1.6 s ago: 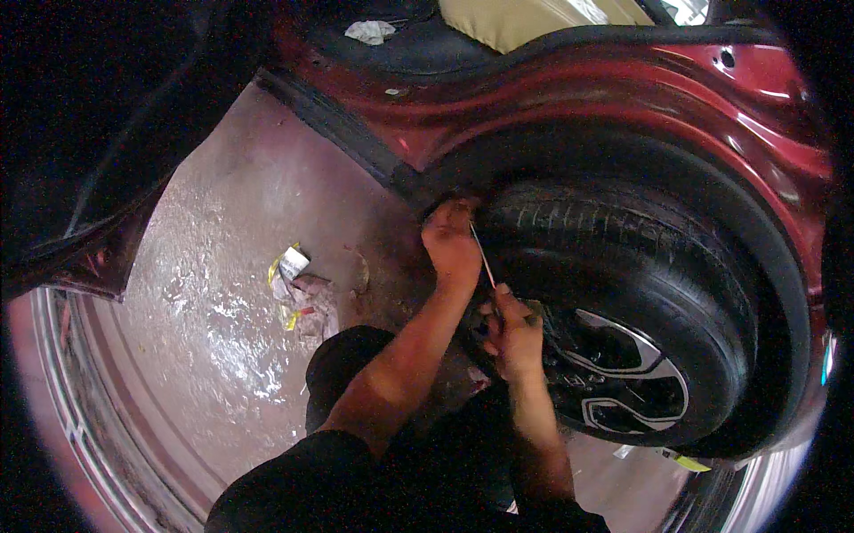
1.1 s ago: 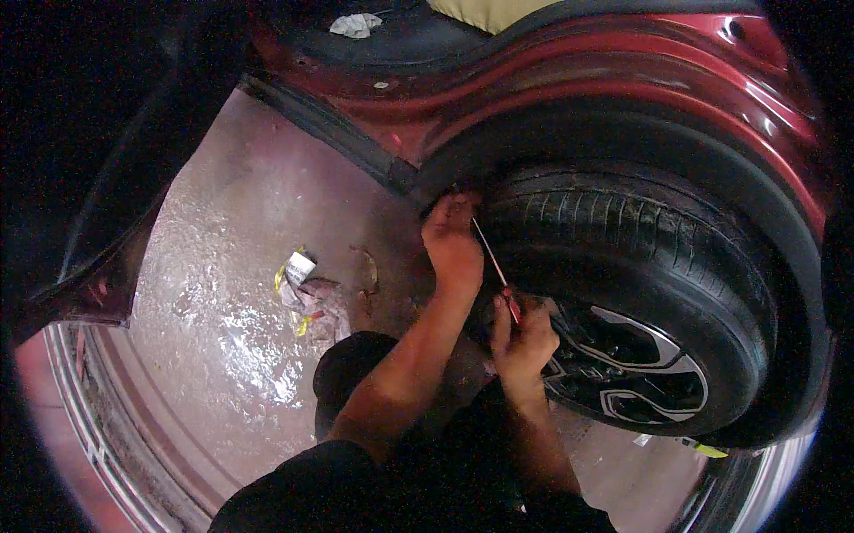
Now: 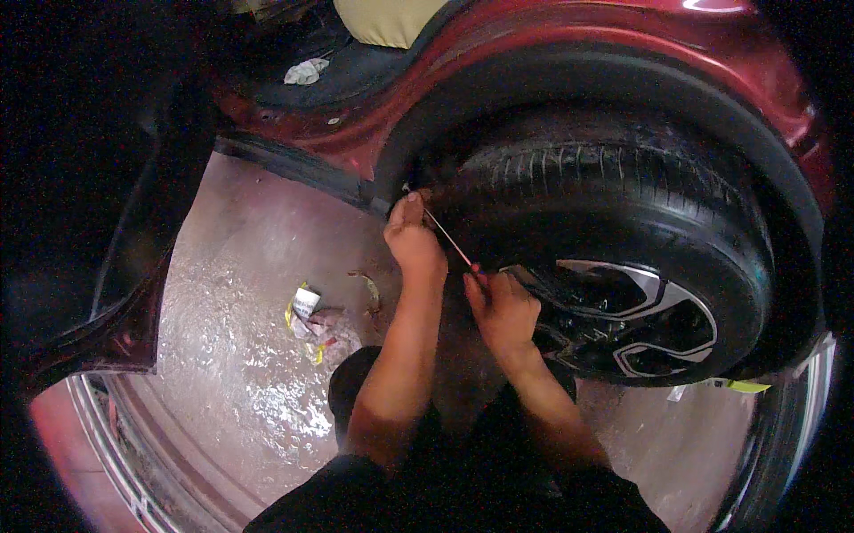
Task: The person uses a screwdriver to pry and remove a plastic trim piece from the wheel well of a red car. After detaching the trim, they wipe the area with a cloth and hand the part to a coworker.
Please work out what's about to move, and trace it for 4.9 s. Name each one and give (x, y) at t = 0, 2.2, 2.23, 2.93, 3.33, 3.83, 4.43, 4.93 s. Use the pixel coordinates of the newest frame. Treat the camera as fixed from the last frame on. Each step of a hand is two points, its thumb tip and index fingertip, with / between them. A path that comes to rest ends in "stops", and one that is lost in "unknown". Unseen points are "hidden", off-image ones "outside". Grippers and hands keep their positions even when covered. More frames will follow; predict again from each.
right hand: (472, 280)/(489, 283) (471, 273)/(472, 282) (470, 276)/(475, 281) (475, 281)/(479, 294) (475, 282)/(486, 286) (483, 277)/(482, 306) (470, 277)/(476, 281) (476, 272)/(472, 286)

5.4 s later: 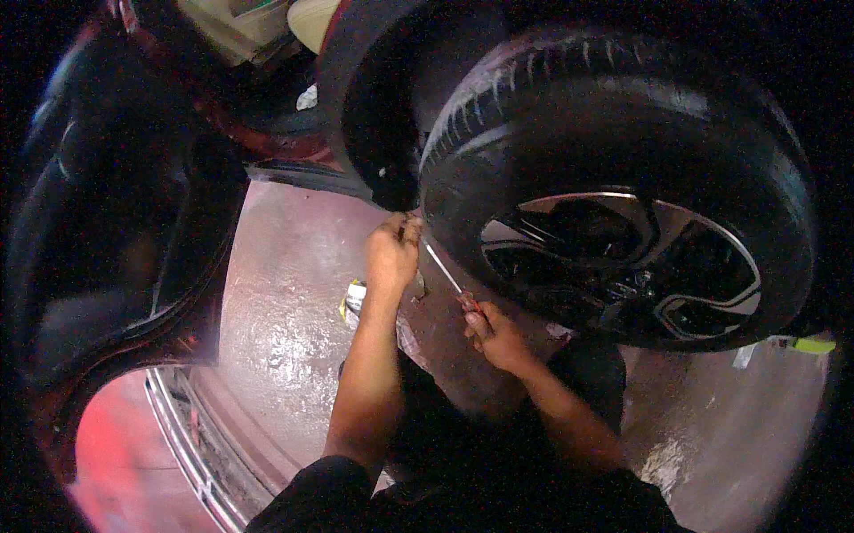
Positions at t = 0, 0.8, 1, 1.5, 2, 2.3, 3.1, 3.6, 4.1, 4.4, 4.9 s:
red-handled screwdriver: (448, 277) (451, 293) (470, 286) (447, 306) (430, 322) (436, 327) (443, 339) (431, 335) (454, 302) (432, 298) (427, 304)
left hand: (417, 219)/(411, 212) (388, 205)/(384, 185) (421, 172)/(410, 142) (383, 78)/(337, 51) (386, 75)/(335, 47) (365, 107)/(319, 91) (363, 132)/(331, 124) (359, 174)/(339, 170) (417, 295)/(406, 283) (396, 292)/(398, 285) (383, 295)/(381, 291)
right hand: (471, 316)/(469, 311) (477, 329)/(475, 326) (491, 320)/(491, 316) (467, 331)/(470, 328) (462, 344)/(462, 335) (468, 348)/(467, 338) (475, 359)/(475, 346) (467, 352)/(469, 343) (481, 321)/(481, 314) (464, 314)/(472, 286) (365, 214)/(412, 174)

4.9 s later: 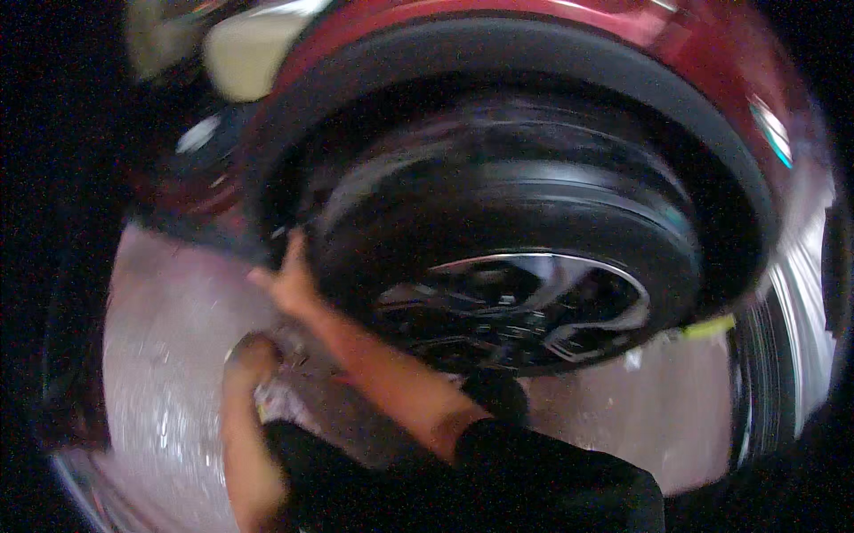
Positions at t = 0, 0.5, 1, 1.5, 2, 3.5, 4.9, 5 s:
red-handled screwdriver: (320, 370) (315, 368) (311, 366) (320, 371) (357, 398) (486, 368) (471, 357) (466, 359)
left hand: (274, 364)/(270, 360) (250, 353)/(253, 348) (272, 358)/(271, 354) (289, 364)/(282, 356) (325, 381)/(322, 375) (446, 382)/(450, 362) (441, 368)/(439, 353) (437, 370)/(436, 351)
right hand: (253, 275)/(300, 232) (270, 343)/(279, 298) (754, 257)/(735, 214) (767, 253)/(755, 212) (611, 307)/(606, 308) (697, 288)/(698, 284) (634, 120)/(642, 114) (630, 121)/(639, 113)

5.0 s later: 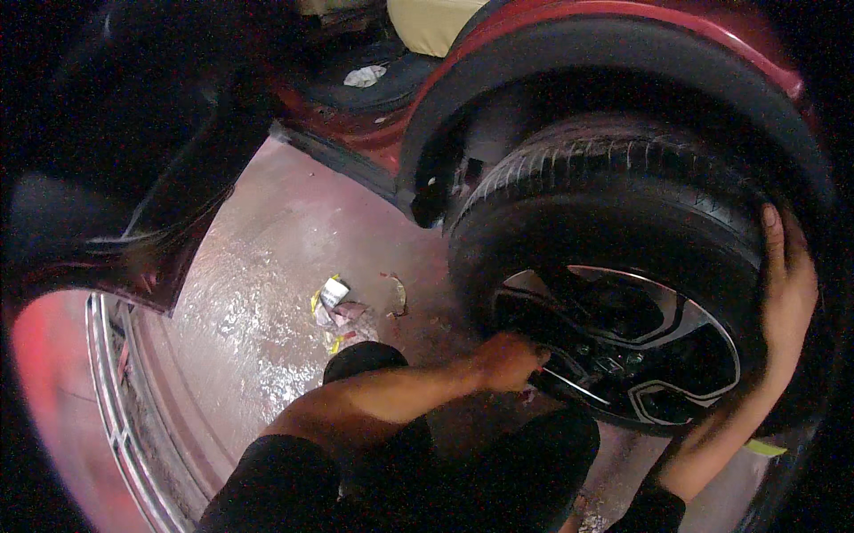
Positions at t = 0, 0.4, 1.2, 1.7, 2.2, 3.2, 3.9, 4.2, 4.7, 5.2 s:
red-handled screwdriver: (558, 378) (514, 367) (523, 389) (514, 364) (264, 379) (303, 401) (280, 376) (256, 397) (172, 515) (149, 532)
left hand: (529, 376)/(537, 360) (482, 362)/(490, 353) (495, 381)/(505, 364) (489, 349)/(483, 340) (243, 402)/(241, 391) (284, 410)/(270, 396) (256, 393)/(255, 383) (231, 430)/(233, 423) outside unknown
right hand: (772, 212)/(781, 207) (772, 217)/(785, 205) (434, 172)/(443, 148) (440, 164)/(464, 135) (426, 182)/(448, 150) (460, 190)/(487, 158) (450, 253)/(455, 244) (447, 348)/(446, 327) outside outside

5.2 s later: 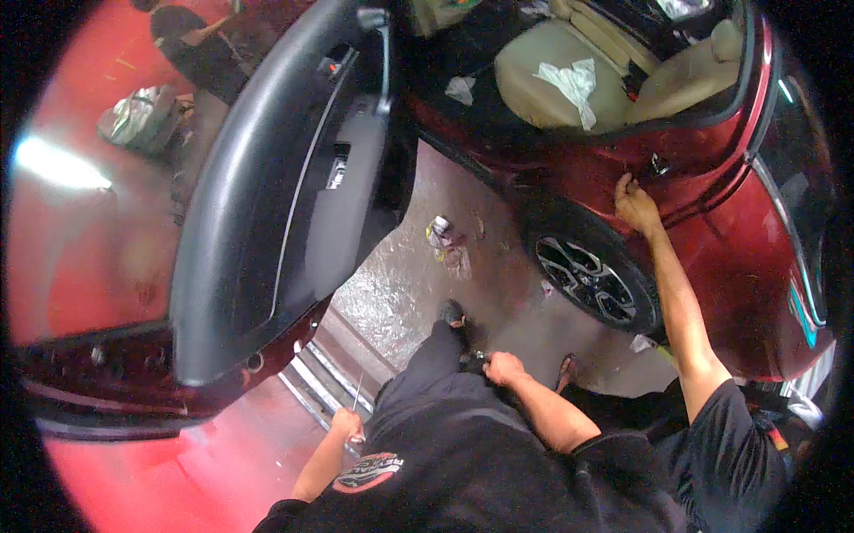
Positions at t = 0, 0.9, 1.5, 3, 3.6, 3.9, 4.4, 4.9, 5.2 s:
red-handled screwdriver: (356, 400) (322, 343) (298, 336) (312, 346) hidden hidden hidden (514, 268) (563, 314)
left hand: (355, 427)/(353, 425) (330, 365)/(335, 364) (297, 348)/(302, 353) (314, 348)/(313, 355) (340, 402)/(339, 404) (331, 386)/(329, 388) (357, 349)/(355, 348) (511, 269)/(509, 261) (517, 236)/(514, 229)
right hand: (489, 367)/(493, 363) (509, 382)/(510, 386) (467, 399)/(478, 394) (451, 355)/(459, 356) (511, 356)/(519, 357) (483, 318)/(493, 320) (465, 291)/(470, 284) (522, 276)/(527, 279) (569, 330)/(570, 337)

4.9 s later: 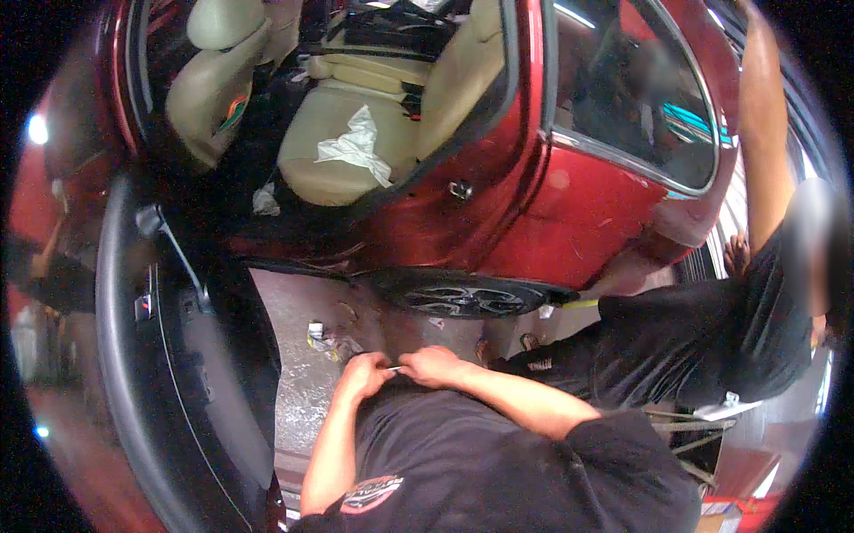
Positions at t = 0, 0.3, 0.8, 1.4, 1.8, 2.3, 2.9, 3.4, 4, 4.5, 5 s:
red-handled screwdriver: (394, 368) (464, 367) (466, 388) (448, 448) (457, 448) (499, 376) (464, 295) (431, 398) (425, 405) (447, 393) (481, 406)
white cloth: (355, 147) (355, 147) (355, 147) (355, 147) (355, 149) (383, 243) (481, 301) (455, 394) (441, 409) (443, 411) (465, 416)
left hand: (391, 371)/(385, 362) (379, 328)/(373, 321) (350, 234)/(338, 225) (343, 180)/(342, 170) (326, 180)/(323, 185) (334, 226)/(346, 231) (441, 346)/(443, 351) (336, 444)/(338, 447) (243, 510)/(249, 508) (173, 493)/(175, 482) (197, 473)/(198, 459)
right hand: (404, 373)/(411, 368) (479, 378)/(483, 379) (471, 411)/(474, 416) (440, 469)/(435, 478) (451, 466)/(451, 473) (506, 389)/(504, 405) (460, 314)/(458, 333) (441, 418)/(449, 420) (433, 428)/(444, 425) (454, 414)/(462, 416) (482, 426)/(489, 429)

